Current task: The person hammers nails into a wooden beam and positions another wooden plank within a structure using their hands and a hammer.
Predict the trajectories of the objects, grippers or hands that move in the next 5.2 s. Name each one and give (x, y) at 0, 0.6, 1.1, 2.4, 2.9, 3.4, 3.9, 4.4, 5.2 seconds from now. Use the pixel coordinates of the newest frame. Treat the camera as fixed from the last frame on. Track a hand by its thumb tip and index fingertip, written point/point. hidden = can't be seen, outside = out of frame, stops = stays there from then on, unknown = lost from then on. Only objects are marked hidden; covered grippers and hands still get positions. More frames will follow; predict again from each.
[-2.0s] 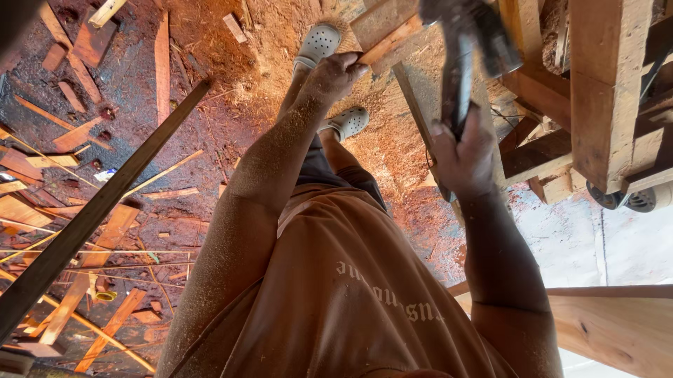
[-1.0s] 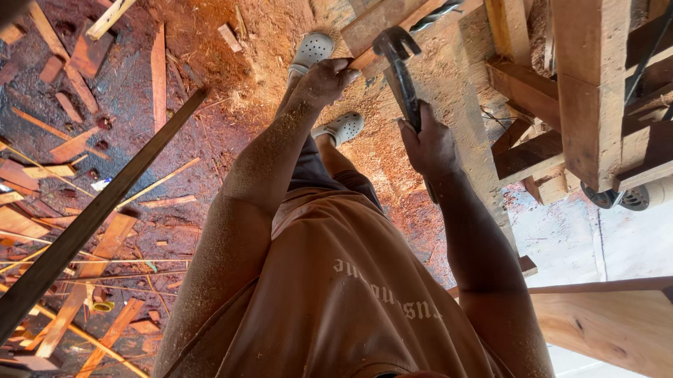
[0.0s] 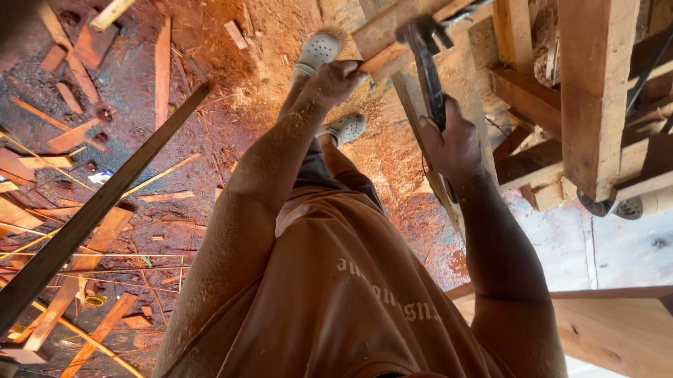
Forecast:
claw hammer: (432, 89) (434, 86) (415, 100) (452, 162) (451, 163) (450, 160) (456, 153) (455, 181) (468, 173)
thin orange wooden strip: (371, 64) (368, 61) (367, 64) (414, 85) stops
left hand: (365, 75)/(363, 71) (363, 69)/(360, 65) (362, 68)/(361, 62) outside outside outside (428, 33)/(435, 30) (462, 114)/(464, 112) (456, 111)/(466, 83)
right hand: (424, 120)/(437, 96) (420, 118)/(434, 97) (414, 122)/(430, 100) (437, 177)/(449, 174) (435, 176)/(446, 174) (436, 171)/(445, 172) (440, 167)/(450, 165) (434, 191)/(437, 198) (462, 188)/(453, 183)

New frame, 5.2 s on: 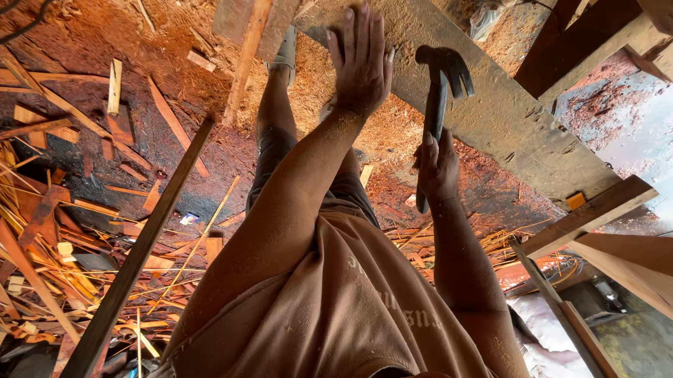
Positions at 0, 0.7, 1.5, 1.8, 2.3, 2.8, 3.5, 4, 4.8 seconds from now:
claw hammer: (434, 113) (437, 133) (430, 131) (425, 105) (424, 99) (419, 90) (421, 89) (419, 90) (430, 89)
small metal nail: (394, 50) (389, 49) (383, 47) (379, 51) (377, 46) (375, 39) (379, 42) (378, 46) hidden
left hand: (390, 50)/(374, 17) (393, 47)/(394, 42) (374, 53)/(355, 24) (373, 54)/(354, 27) (364, 52)/(330, 63) (366, 53)/(328, 62) (371, 54)/(334, 67) stops
right hand: (430, 135)/(427, 129) (431, 151)/(430, 152) (422, 154)/(427, 142) (424, 133)/(430, 116) (422, 126)/(428, 111) (418, 118)/(428, 101) (421, 118)/(431, 100) (423, 119)/(433, 98) (432, 113)/(447, 86)

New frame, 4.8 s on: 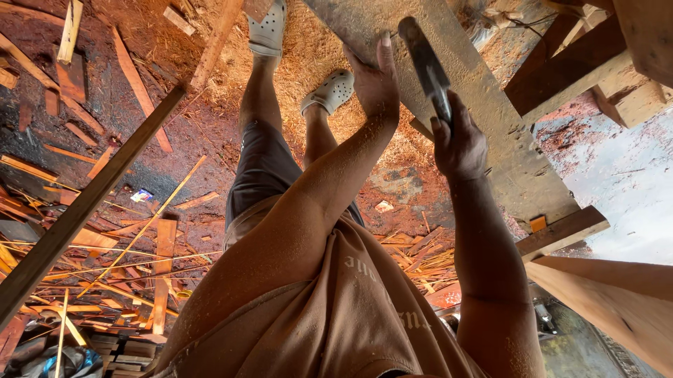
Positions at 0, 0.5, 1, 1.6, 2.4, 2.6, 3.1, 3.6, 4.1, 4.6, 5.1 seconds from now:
claw hammer: (436, 89) (458, 116) (460, 114) (436, 108) (387, 35) (377, 34) (382, 32) (379, 37) (409, 33) outside outside
left hand: (385, 39)/(340, 46) (382, 41)/(366, 18) outside (327, 19)/outside outside outside outside outside outside outside outside
right hand: (435, 115)/(453, 89) (452, 142)/(458, 125) (450, 138)/(453, 127) (423, 127)/(420, 127) (378, 65)/(362, 62) (366, 65)/(352, 60) (364, 62)/(351, 59) (360, 77)/(354, 67) (389, 78)/(392, 70) (396, 22)/outside (398, 8)/outside

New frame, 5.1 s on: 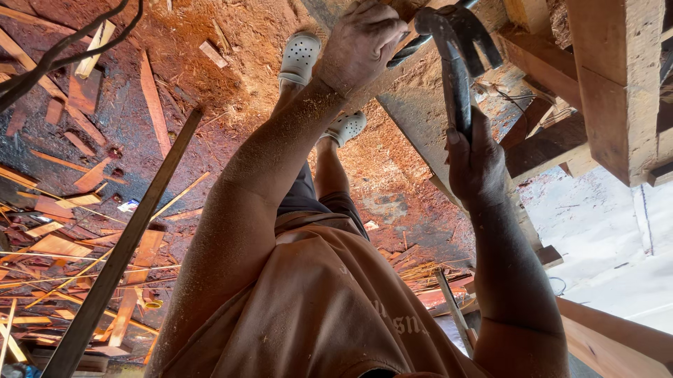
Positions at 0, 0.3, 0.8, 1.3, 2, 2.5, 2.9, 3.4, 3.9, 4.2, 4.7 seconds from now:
claw hammer: (456, 92) (449, 96) (451, 94) (453, 92) (471, 90) (458, 90) (463, 84) (448, 94) (437, 69) (433, 77) (441, 68)
thin orange wooden strip: (351, 124) (351, 124) (351, 124) (351, 124) (351, 124) (329, 105) (328, 101) (326, 105) stops
left hand: (406, 33)/(402, 30) (408, 30)/(399, 35) (413, 34)/(403, 32) (410, 32)/(405, 28) (329, 87)/(314, 72) (329, 120)/(321, 116) (326, 116)/(324, 114) (327, 116)/(326, 114) (328, 116)/(327, 113) (326, 115)/(324, 107) (324, 123)/(327, 112)
right hand: (455, 130)/(459, 108) (451, 132)/(459, 110) (452, 131)/(463, 105) (454, 128)/(466, 98) (468, 127)/(477, 103) (463, 119)/(476, 91) (472, 114)/(469, 97) (458, 108)/(456, 95) (461, 97)/(456, 98) (458, 95)/(458, 76) (468, 88)/(465, 81)

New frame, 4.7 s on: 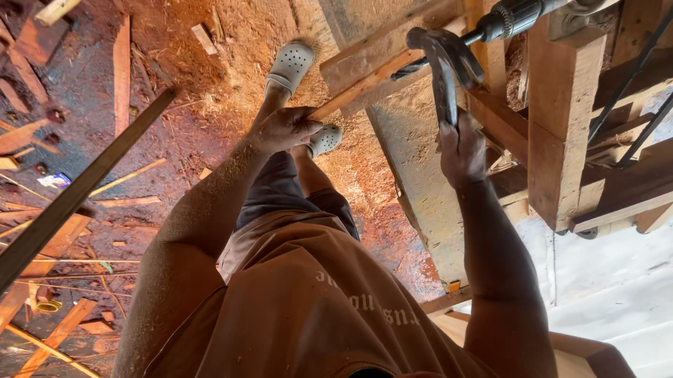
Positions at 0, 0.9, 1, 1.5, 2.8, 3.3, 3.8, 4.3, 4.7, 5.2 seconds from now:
claw hammer: (446, 97) (434, 95) (433, 93) (415, 159) (388, 149) stops
hand saw with orange label: hidden hidden hidden hidden (529, 63) (392, 145) (315, 141) (322, 122) (293, 78) (292, 64)
thin orange wooden strip: (325, 110) (320, 108) (318, 107) (298, 72) (300, 87) (260, 84) (265, 71) (288, 72) (291, 82) (296, 83)
left hand: (316, 130)/(320, 122) (312, 121)/(314, 119) (311, 121)/(314, 115) (290, 77)/(283, 65) (291, 101)/(290, 76) (255, 101)/(238, 74) (262, 90)/(246, 68) (265, 91)/(266, 82) (269, 92)/(268, 87) (274, 99)/(272, 87)
right hand: (451, 125)/(448, 120) (440, 123)/(440, 114) (439, 121)/(439, 112) (406, 173)/(424, 169) (546, 64)/(567, 41) (392, 242)/(396, 232) (368, 225)/(369, 201) (376, 220)/(379, 196) (335, 154)/(341, 139) (326, 123)/(333, 115)

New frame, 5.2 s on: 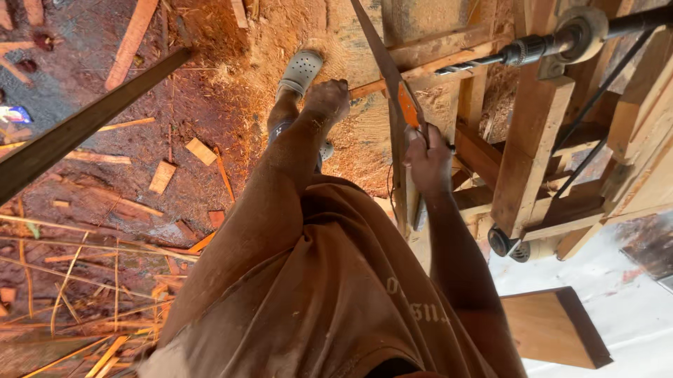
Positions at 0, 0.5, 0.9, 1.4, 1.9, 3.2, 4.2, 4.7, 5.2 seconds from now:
hand saw with orange label: (393, 79) (391, 93) (404, 127) (384, 113) (379, 120) hidden (376, 58) (362, 45) outside
thin orange wooden strip: (362, 91) (361, 90) (364, 86) (240, 36) outside outside outside outside outside
left hand: (340, 100)/(338, 89) (338, 104)/(334, 93) (341, 96)/(338, 91) (240, 59)/(232, 54) (216, 12)/(216, 3) outside outside outside outside
right hand: (410, 136)/(411, 130) (414, 166)/(418, 160) (420, 185)/(424, 175) (393, 187)/(395, 185) (388, 205)/(384, 201) outside (388, 148)/(389, 144) (392, 123)/(391, 110) outside

